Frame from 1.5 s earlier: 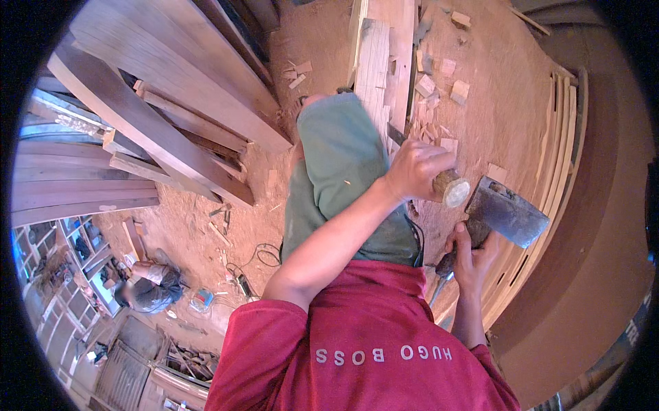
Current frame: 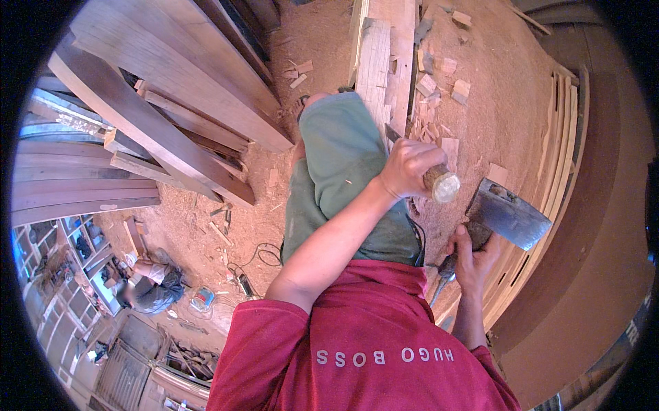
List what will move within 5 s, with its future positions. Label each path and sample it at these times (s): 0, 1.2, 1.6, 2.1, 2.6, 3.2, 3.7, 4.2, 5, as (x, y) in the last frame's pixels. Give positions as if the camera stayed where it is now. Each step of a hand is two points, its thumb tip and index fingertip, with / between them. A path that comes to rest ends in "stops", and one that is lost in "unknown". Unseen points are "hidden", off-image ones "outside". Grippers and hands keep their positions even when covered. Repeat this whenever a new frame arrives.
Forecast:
wooden-handled chisel: (424, 170) (415, 152) (411, 175) (414, 179) (426, 171) (421, 170) (420, 171) (420, 171) (413, 160)
short-handled steel axe: (496, 220) (457, 211) (495, 238) (479, 212) (474, 195) (472, 196) (472, 195) (471, 196) (454, 232)
left hand: (445, 179)/(437, 166) (438, 171)/(431, 157) (428, 191)/(429, 179) (434, 197)/(429, 183) (447, 187)/(442, 171) (442, 188)/(435, 172) (441, 187)/(434, 172) (440, 185)/(433, 170) (436, 178)/(433, 165)
right hand: (463, 224)/(474, 221) (445, 233)/(454, 218) (460, 240)/(463, 243) (446, 221)/(450, 226) (440, 213)/(449, 212) (439, 210)/(445, 210) (438, 210)/(443, 210) (437, 211)/(442, 210) (444, 247)/(462, 230)

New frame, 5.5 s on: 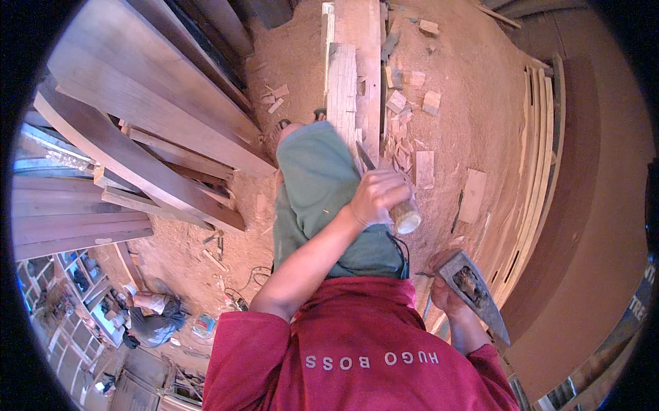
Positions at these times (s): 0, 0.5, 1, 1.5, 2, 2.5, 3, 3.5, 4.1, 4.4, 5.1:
wooden-handled chisel: (390, 192) (394, 187) (391, 185) (383, 192) (377, 97) (373, 101) (373, 101) (377, 107) (377, 122) (368, 116) hidden
short-handled steel axe: (468, 290) (485, 270) (458, 284) (476, 250) (458, 234) (452, 231) (454, 232) (452, 232) (456, 217) (464, 189) (456, 194)
left hand: (408, 204)/(405, 194) (414, 196)/(408, 189) (412, 192)/(405, 183) (402, 203)/(398, 194) (409, 103)/(396, 110) (397, 104)/(387, 108) (394, 105)/(386, 102) (400, 114)/(392, 112) (400, 126)/(388, 121) (388, 123)/(380, 113) (410, 137)/(396, 79)
right hand: (426, 279)/(439, 262) (448, 266)/(450, 250) (431, 265)/(434, 253) (452, 248)/(444, 253) (431, 240)/(425, 250) (426, 242)/(421, 252) (429, 241)/(424, 251) (428, 242)/(424, 252) (426, 233)/(423, 236) (434, 217)/(440, 203) (452, 197)/(461, 160)

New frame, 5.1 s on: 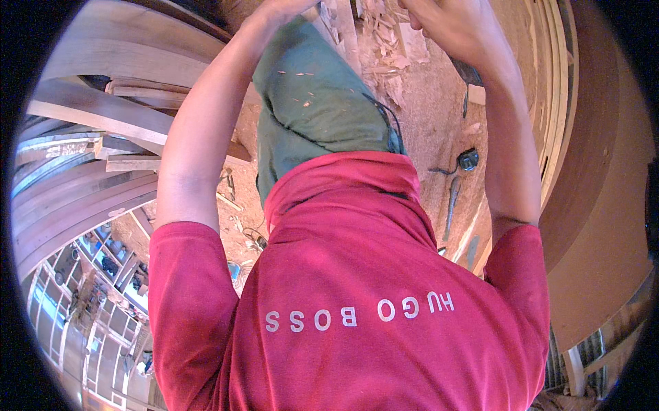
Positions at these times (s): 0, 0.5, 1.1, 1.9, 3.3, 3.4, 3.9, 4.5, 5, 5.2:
wooden-handled chisel: hidden hidden outside outside (351, 8) (343, 1) outside stops
short-handled steel axe: outside outside outside (423, 49) (415, 53) (415, 50) outside outside outside (474, 3)
left hand: outside outside outside (355, 4)/outside (377, 15)/outside (370, 11)/outside (370, 0)/outside stops
right hand: outside outside outside (402, 69)/(408, 75) (384, 67)/(391, 74) (391, 69)/(397, 76) (407, 9)/(414, 25) outside/(407, 6) outside (384, 22)/(410, 35)

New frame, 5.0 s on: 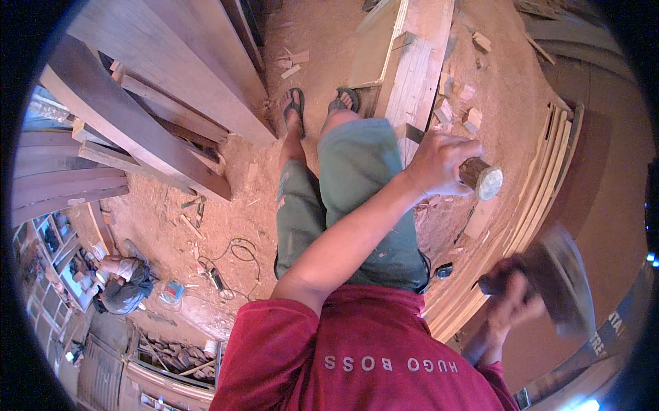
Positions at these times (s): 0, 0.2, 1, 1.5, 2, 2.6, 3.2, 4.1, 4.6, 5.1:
wooden-handled chisel: (458, 162) (457, 160) (471, 157) (466, 155) (465, 150) (468, 144) (459, 139) (446, 181) (430, 194) (414, 228)
short-handled steel axe: (548, 277) (535, 282) (528, 246) (519, 235) (514, 233) (521, 228) (586, 255) (472, 249) (466, 246) (421, 336)
left hand: (472, 184)/(473, 161) (472, 184)/(472, 161) (491, 183)/(485, 153) (482, 175)/(478, 153) (482, 172)/(477, 146) (486, 169)/(480, 138) (475, 160)/(477, 137) (454, 197)/(454, 193) (435, 204)/(437, 202) (423, 229)/(425, 226)
right hand: (515, 266)/(509, 260) (486, 254)/(490, 260) (501, 247)/(495, 244) (490, 239)/(488, 234) (484, 238)/(482, 234) (494, 236)/(491, 230) (551, 252)/(544, 239) (456, 263)/(450, 260) (451, 266)/(447, 253) (423, 324)/(442, 311)

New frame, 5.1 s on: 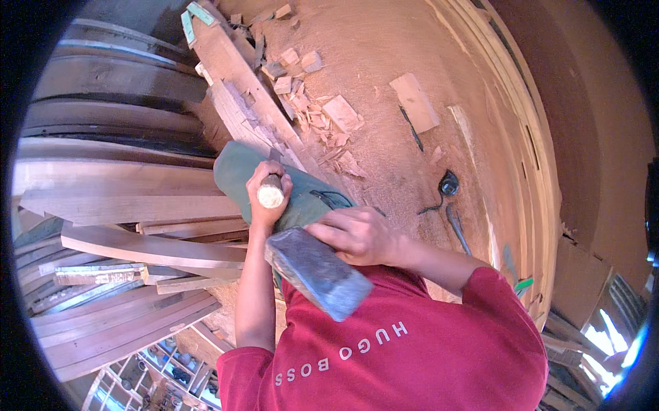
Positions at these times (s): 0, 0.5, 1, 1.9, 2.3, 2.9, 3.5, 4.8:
wooden-handled chisel: (272, 183) (278, 184) (281, 188) (252, 166) (197, 106) (261, 143) (223, 108) (299, 171)
short-handled steel axe: (317, 267) (302, 225) (325, 293) (310, 214) (357, 190) (368, 172) (367, 173) (407, 234)
left hand: (287, 176)/(282, 173) (292, 180)/(286, 175) (295, 177)/(288, 173) (270, 159)/(267, 155) (214, 98)/(212, 95) (281, 146)/(276, 135) (249, 101)/(245, 97) (312, 178)/(307, 160)
right hand: (321, 254)/(309, 229) (325, 230)/(316, 203) (325, 264)/(312, 242) (324, 218)/(319, 192) (358, 208)/(365, 201) (361, 192)/(369, 188) (361, 189)/(368, 183) (362, 213)/(362, 209)

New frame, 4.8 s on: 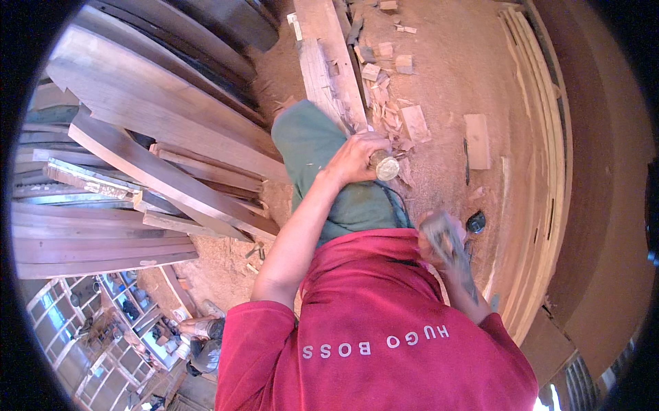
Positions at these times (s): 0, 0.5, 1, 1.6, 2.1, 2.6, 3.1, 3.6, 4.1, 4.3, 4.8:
wooden-handled chisel: (373, 157) (369, 147) (363, 149) (364, 156) (310, 37) (373, 145) (364, 141) (359, 140) (359, 137) (363, 122) (365, 129)
short-handled steel axe: (449, 252) (394, 190) (402, 203) (390, 192) (436, 188) (434, 179) (431, 199) (471, 251) (385, 177) (397, 184) (418, 183)
left hand: (382, 169)/(387, 151) (382, 166)/(385, 149) (377, 165)/(374, 150) (372, 164)/(371, 151) (339, 33)/(330, 37) (389, 157)/(385, 142) (377, 155)/(372, 138) (373, 154)/(371, 139) (371, 149)/(368, 134) (372, 122)/(369, 114) (375, 136)/(374, 123)
right hand: (417, 219)/(417, 215) (398, 208)/(407, 187) (397, 222)/(410, 196) (393, 205)/(399, 181) (419, 196)/(420, 187) (413, 189)/(417, 181) (410, 205)/(412, 193) (415, 212)/(420, 198) (388, 194)/(397, 178) (396, 196)/(401, 177) (410, 193)/(410, 186)

